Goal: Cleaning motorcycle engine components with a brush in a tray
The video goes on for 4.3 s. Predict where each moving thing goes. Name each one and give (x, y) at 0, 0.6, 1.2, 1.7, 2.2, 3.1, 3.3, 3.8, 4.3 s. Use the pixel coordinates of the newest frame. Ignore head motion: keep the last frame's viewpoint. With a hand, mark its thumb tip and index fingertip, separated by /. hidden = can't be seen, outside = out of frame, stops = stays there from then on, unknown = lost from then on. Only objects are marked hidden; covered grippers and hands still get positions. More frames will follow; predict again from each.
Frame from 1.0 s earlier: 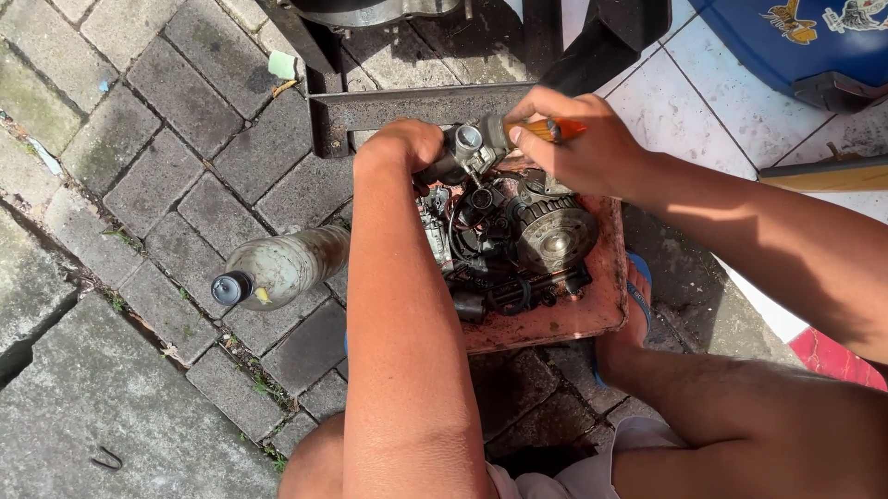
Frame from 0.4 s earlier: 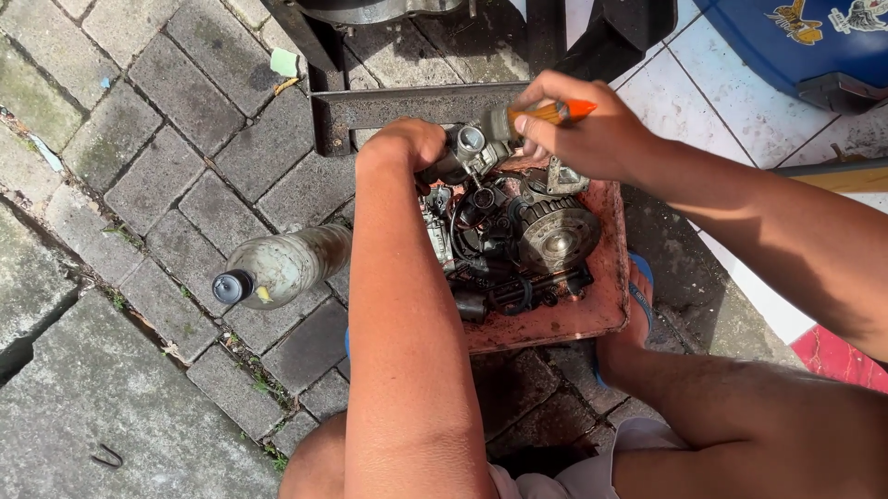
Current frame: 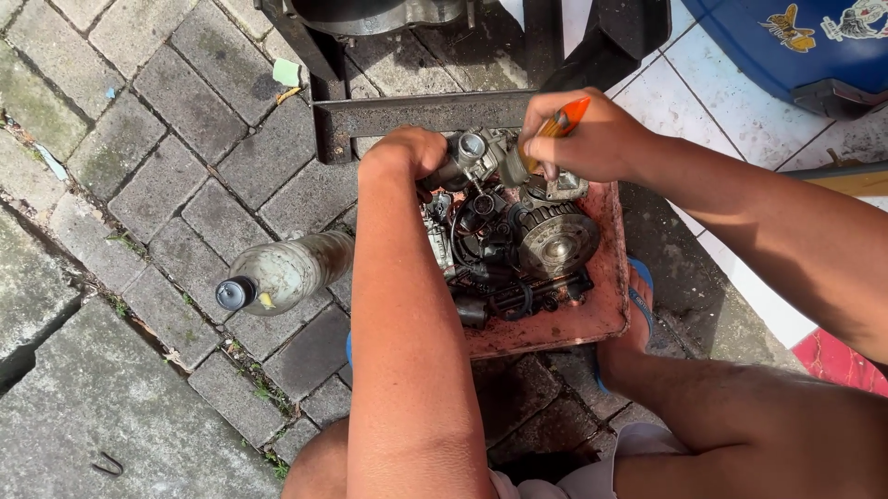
paintbrush with orange-tipped handle: (545, 134) (534, 134) (533, 136) (530, 140) (534, 123) (528, 131) (523, 129) (516, 139) (525, 134)
left hand: (433, 159)/(436, 170) (431, 165)/(433, 178) (430, 167)/(430, 183) (430, 168)/(416, 182) stops
right hand: (537, 147)/(530, 156) (524, 148)/(513, 143) (522, 144)/(513, 141) (528, 151)/(514, 148) (522, 134)/(517, 133) (508, 138)/(514, 137) (503, 134)/(511, 141) (502, 145)/(501, 146) (528, 150)/(514, 148)

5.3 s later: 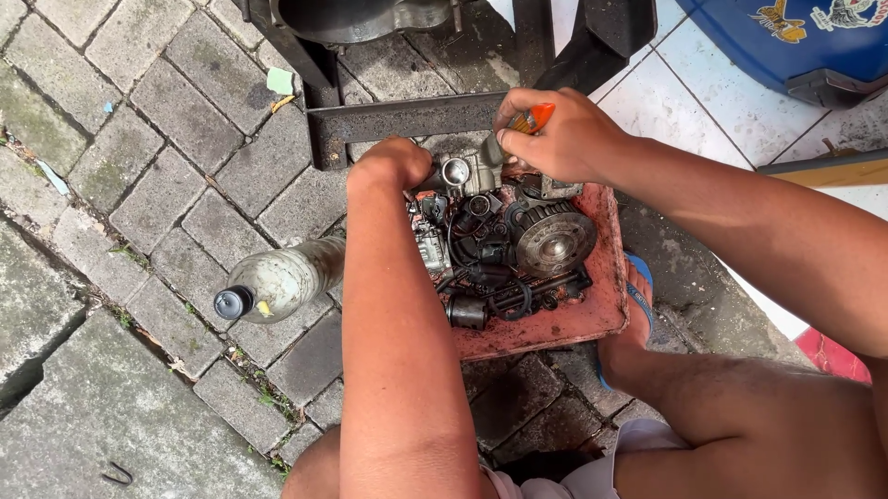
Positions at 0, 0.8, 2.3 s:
right hand: (503, 139)/(501, 137) (486, 141)/(496, 134) (502, 149)/(509, 155)

